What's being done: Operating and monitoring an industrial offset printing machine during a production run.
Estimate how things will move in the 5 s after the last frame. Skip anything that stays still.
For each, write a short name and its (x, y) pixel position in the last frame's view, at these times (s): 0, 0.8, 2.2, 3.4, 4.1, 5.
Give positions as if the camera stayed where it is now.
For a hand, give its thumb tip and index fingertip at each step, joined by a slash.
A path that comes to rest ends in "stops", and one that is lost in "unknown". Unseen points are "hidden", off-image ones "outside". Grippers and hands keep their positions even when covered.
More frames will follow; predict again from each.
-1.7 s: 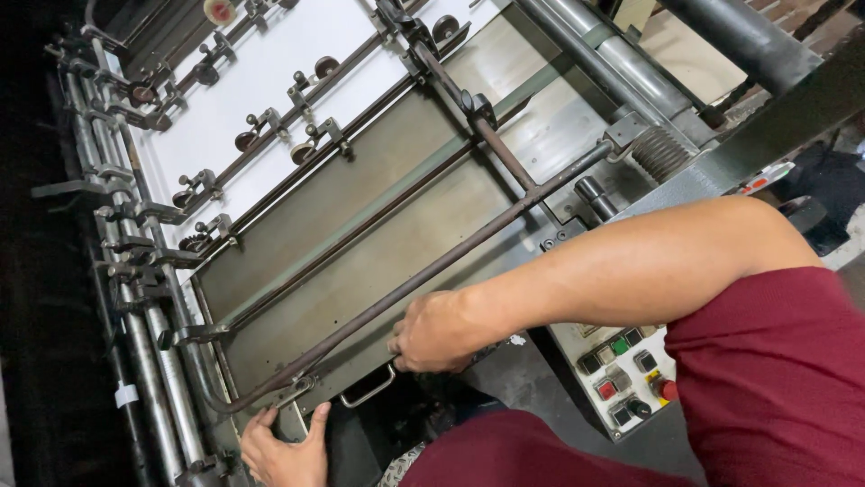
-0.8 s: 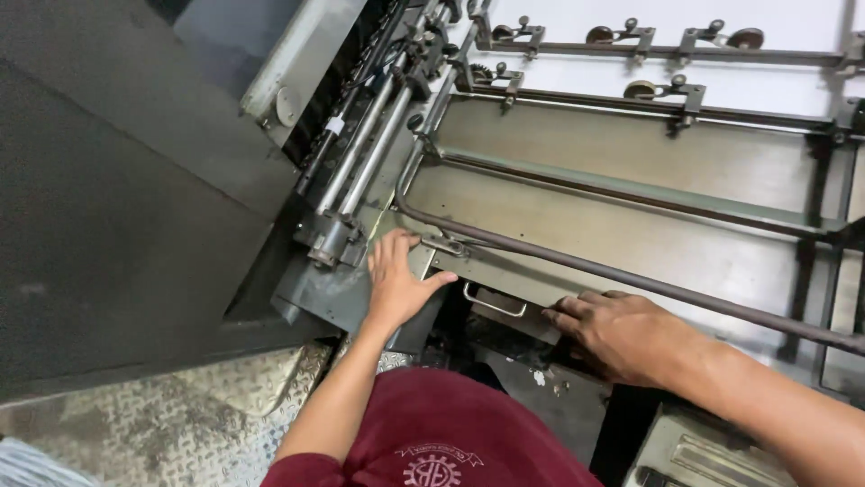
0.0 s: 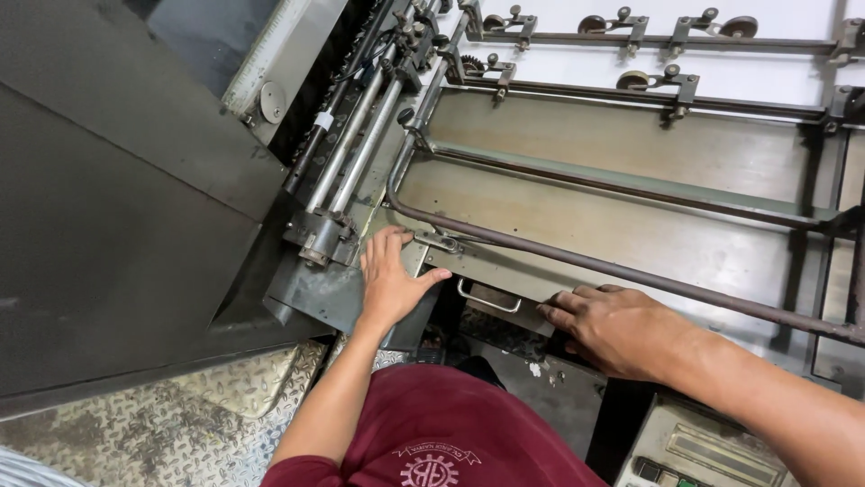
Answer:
left hand: (449, 275)/(408, 234) (449, 275)/(409, 235) (448, 276)/(409, 236) (449, 273)/(408, 234) (451, 274)/(412, 234) (462, 257)/(426, 222)
right hand: (584, 344)/(546, 305) (583, 345)/(545, 304) (588, 347)/(543, 301) (581, 334)/(548, 304) (580, 338)/(549, 307) (598, 313)/(582, 292)

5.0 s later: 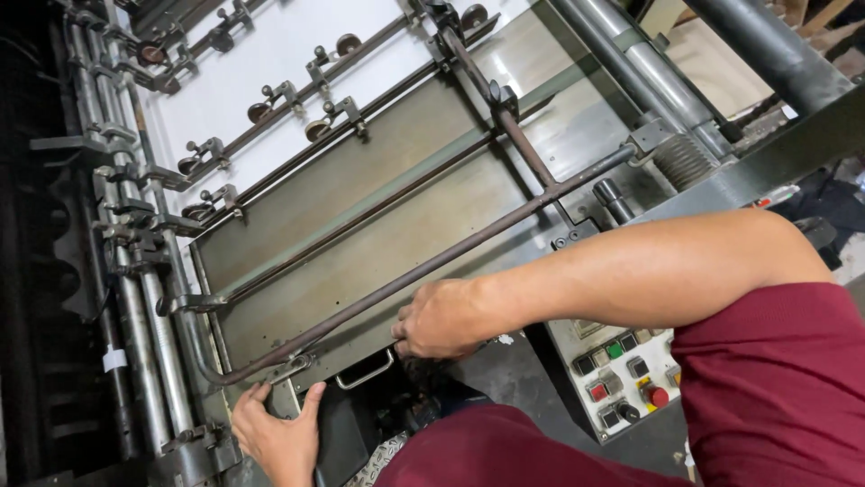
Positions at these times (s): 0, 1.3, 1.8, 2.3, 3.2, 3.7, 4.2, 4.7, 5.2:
left hand: (320, 387)/(265, 388) (316, 401)/(255, 402) (318, 406)/(255, 407) (319, 410)/(260, 410) (322, 408)/(263, 409) stops
right hand: (430, 352)/(411, 344) (437, 361)/(406, 360) (450, 362)/(409, 360) (455, 377)/(405, 367) (453, 375)/(403, 369) (460, 366)/(410, 366) (455, 371)/(410, 365) (459, 367)/(414, 364) (453, 374)/(411, 365)

